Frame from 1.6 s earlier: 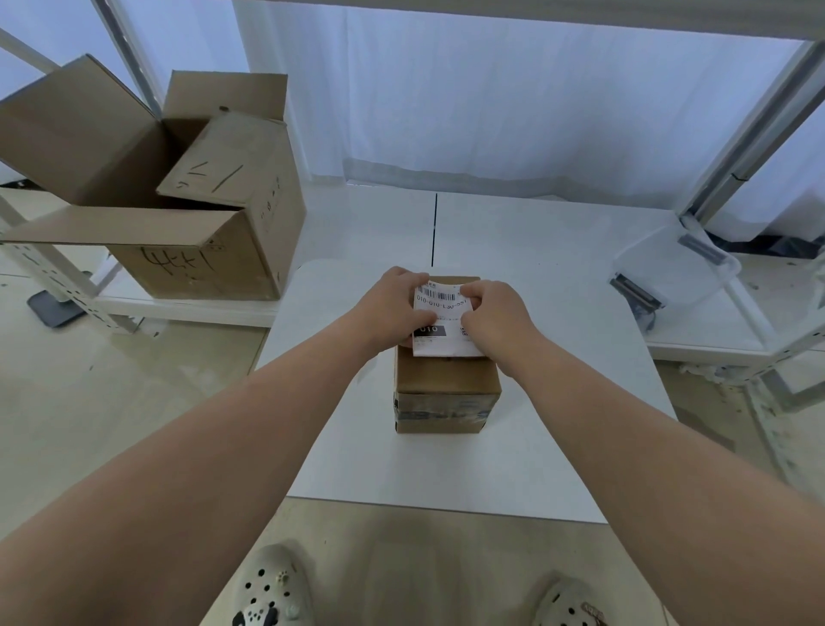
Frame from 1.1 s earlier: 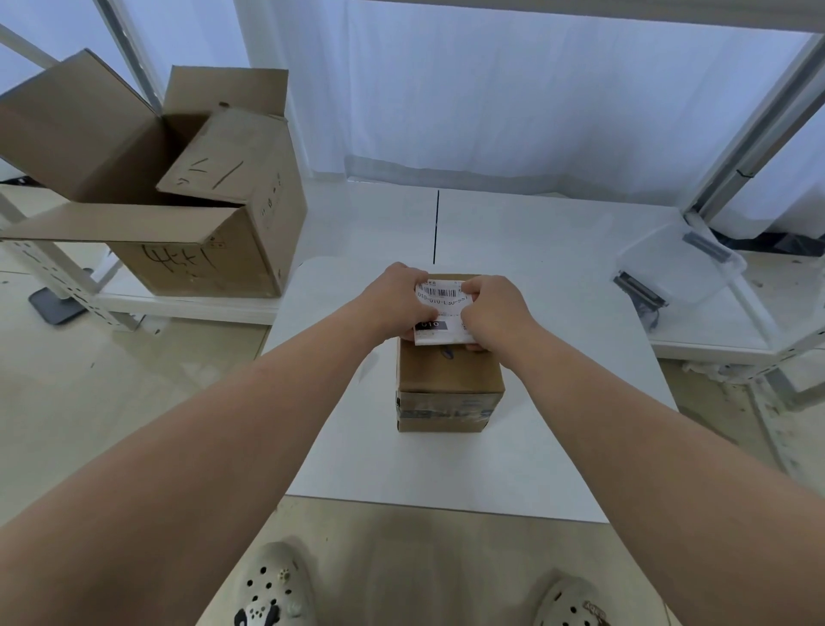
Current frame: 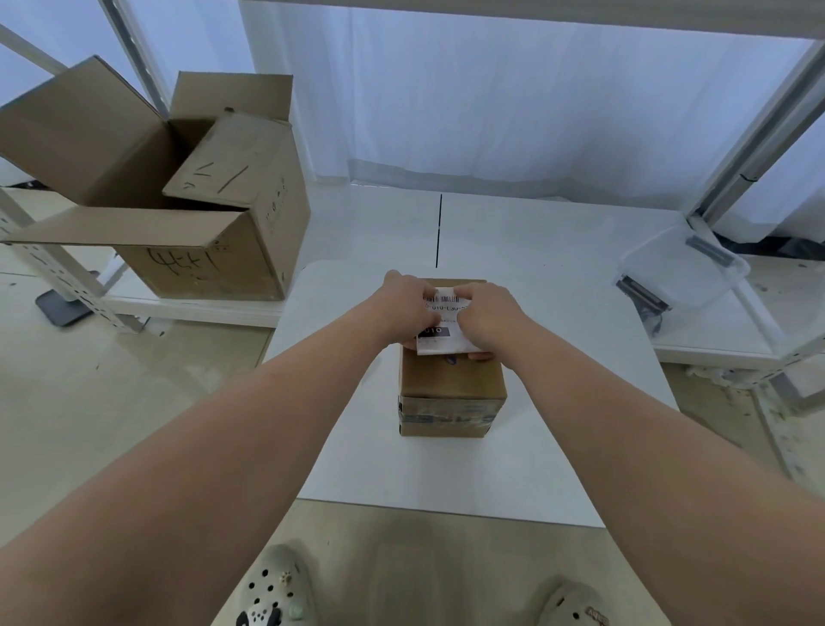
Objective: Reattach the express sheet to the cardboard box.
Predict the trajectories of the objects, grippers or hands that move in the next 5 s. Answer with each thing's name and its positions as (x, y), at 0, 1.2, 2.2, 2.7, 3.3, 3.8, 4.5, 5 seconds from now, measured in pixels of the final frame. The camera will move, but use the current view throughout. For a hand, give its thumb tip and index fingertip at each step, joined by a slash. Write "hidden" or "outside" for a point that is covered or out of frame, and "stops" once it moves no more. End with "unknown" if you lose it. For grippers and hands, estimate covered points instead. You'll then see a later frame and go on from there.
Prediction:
left hand: (434, 314)/(432, 292) (403, 311)/(426, 301) (429, 319)/(420, 300) (419, 332)/(444, 314) (420, 335)/(444, 316) (424, 359)/(438, 320) (438, 360)/(415, 286) (442, 370)/(421, 294)
right hand: (464, 312)/(451, 290) (476, 308)/(464, 292) (481, 308)/(462, 302) (475, 336)/(448, 318) (460, 347)/(444, 316) (463, 344)/(452, 301) (460, 348)/(454, 300) (467, 346)/(462, 291)

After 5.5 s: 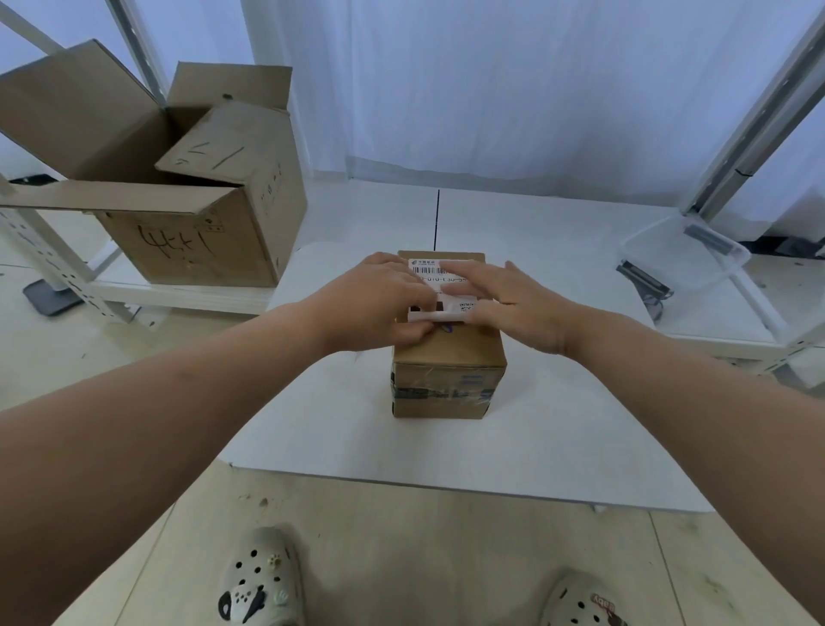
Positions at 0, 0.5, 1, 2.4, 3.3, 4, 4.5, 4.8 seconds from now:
white shipping label: (441, 289) (446, 289) (440, 290) (441, 305) (439, 306) stops
left hand: (434, 324)/(422, 324) (435, 307)/(434, 304) (430, 315)/(424, 311) (428, 347)/(441, 340) (422, 359)/(420, 281) (413, 362)/(407, 272) (414, 362)/(405, 269) (415, 362)/(395, 271)
right hand: (459, 303)/(436, 265) (459, 284)/(443, 282) (443, 345)/(432, 306) (473, 343)/(451, 343) (445, 303)/(428, 279) (441, 303)/(413, 284) (416, 291)/(402, 280) (421, 292)/(403, 278)

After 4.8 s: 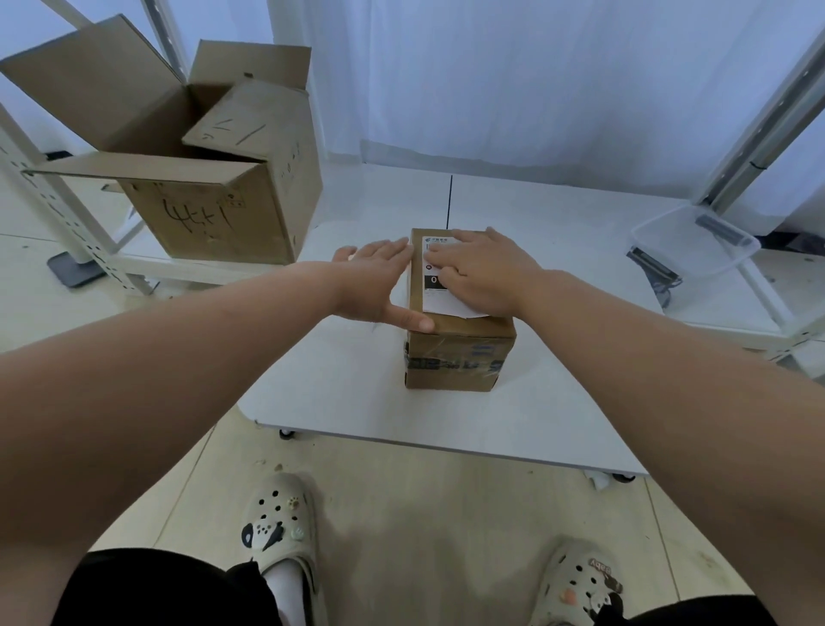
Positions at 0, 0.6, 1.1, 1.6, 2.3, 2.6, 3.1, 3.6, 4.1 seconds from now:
left hand: (432, 327)/(413, 244) (428, 270)/(419, 236) (427, 267)/(425, 235) (423, 263)/(425, 234) (417, 260)/(421, 231) (420, 258)/(424, 231) (457, 262)/(441, 225) (440, 283)/(431, 237) (434, 318)/(426, 239)
right hand: (439, 263)/(421, 251) (434, 252)/(419, 252) (473, 253)/(468, 230) (480, 254)/(476, 233) (461, 260)/(442, 252) (458, 248)/(447, 238) (455, 252)/(451, 241) (456, 251)/(452, 243) (448, 273)/(438, 249)

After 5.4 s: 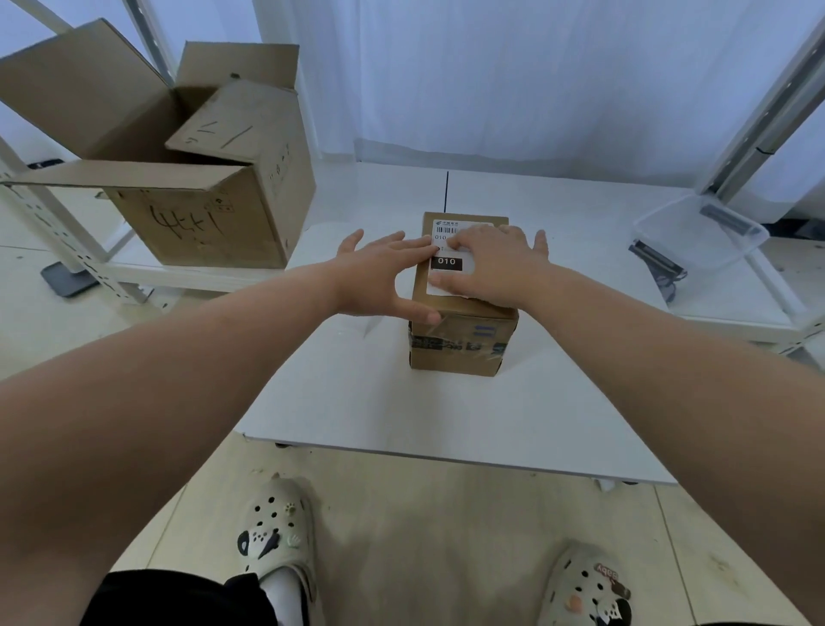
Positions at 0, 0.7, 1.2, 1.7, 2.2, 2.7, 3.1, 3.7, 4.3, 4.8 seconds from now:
left hand: (441, 317)/(438, 241) (444, 316)/(439, 243) (437, 290)/(433, 236) (438, 291)/(434, 239) (440, 272)/(451, 249) (464, 319)/(478, 268) (461, 325)/(475, 287) (476, 350)/(481, 262) (488, 354)/(489, 261) (473, 292)/(483, 267)
right hand: (429, 271)/(445, 238) (435, 279)/(453, 252) (449, 269)/(426, 278) (447, 262)/(434, 237) (485, 300)/(473, 254) (480, 319)/(483, 243) (481, 321)/(483, 241) (482, 323)/(488, 241) (482, 321)/(505, 238) (482, 324)/(499, 241)

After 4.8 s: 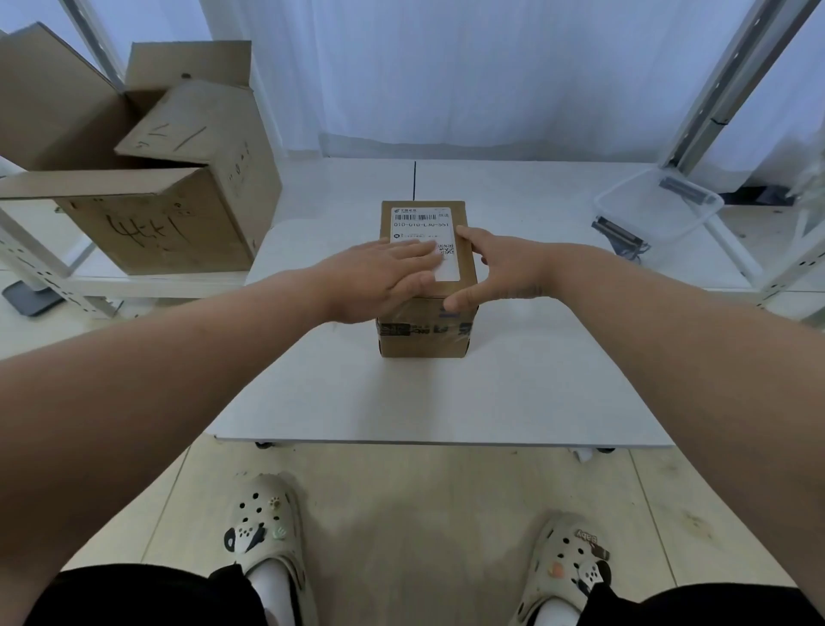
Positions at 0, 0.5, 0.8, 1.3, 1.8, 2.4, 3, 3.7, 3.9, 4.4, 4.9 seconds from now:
white shipping label: (424, 243) (422, 242) (419, 241) (414, 240) (408, 241) (408, 241) (413, 254) (415, 260) (414, 258) (412, 257) (420, 243)
small taped cardboard box: (425, 281) (418, 278) (415, 279) (415, 277) (412, 277) (411, 277) (409, 288) (417, 295) (415, 293) (412, 297) (421, 280)
left hand: (429, 276)/(441, 251) (450, 230)/(449, 206) (415, 220)/(414, 196) (399, 271)/(398, 227) (390, 267)/(388, 227) (362, 266)/(379, 243) (384, 246)/(374, 223) (372, 202)/(379, 205) (400, 217)/(375, 231) (409, 279)/(389, 283) (404, 274)/(397, 262)
right hand: (441, 307)/(457, 225) (467, 250)/(452, 224) (453, 237)/(452, 235) (431, 238)/(452, 234) (401, 242)/(404, 212) (372, 268)/(407, 210) (386, 217)/(422, 204) (449, 199)/(446, 203) (418, 219)/(458, 211) (403, 286)/(427, 296) (435, 281)/(442, 279)

